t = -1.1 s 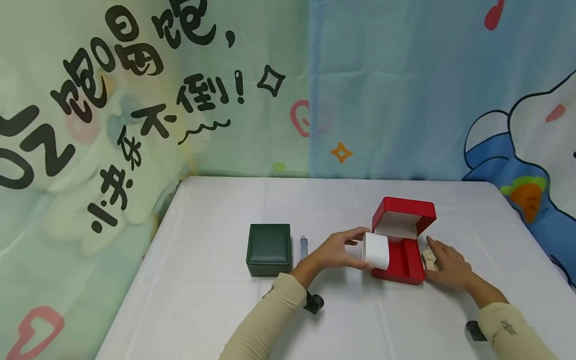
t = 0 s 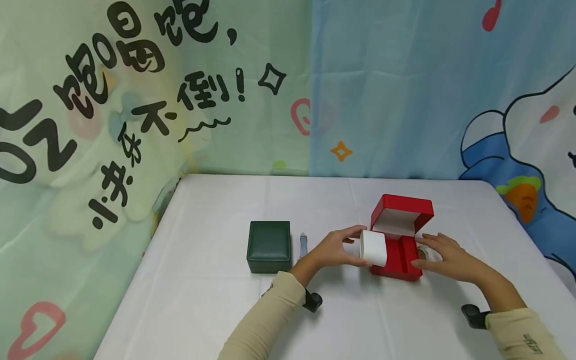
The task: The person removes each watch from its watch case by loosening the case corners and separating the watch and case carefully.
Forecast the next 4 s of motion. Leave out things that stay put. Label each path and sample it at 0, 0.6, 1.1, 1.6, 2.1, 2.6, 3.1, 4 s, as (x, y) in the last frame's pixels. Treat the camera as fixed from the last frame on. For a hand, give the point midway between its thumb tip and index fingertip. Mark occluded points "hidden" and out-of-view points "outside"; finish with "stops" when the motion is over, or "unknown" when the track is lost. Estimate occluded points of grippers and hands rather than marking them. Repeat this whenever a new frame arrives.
white watch cushion: (373, 248) (389, 246) (398, 248) (398, 250) (396, 253) (395, 255) (395, 255) hidden
left hand: (381, 241) (396, 241) (407, 245) (405, 245) (406, 248) (390, 243) stops
right hand: (422, 246) (401, 242) (409, 243) (407, 247) (406, 248) (438, 223) (421, 208) (421, 234)

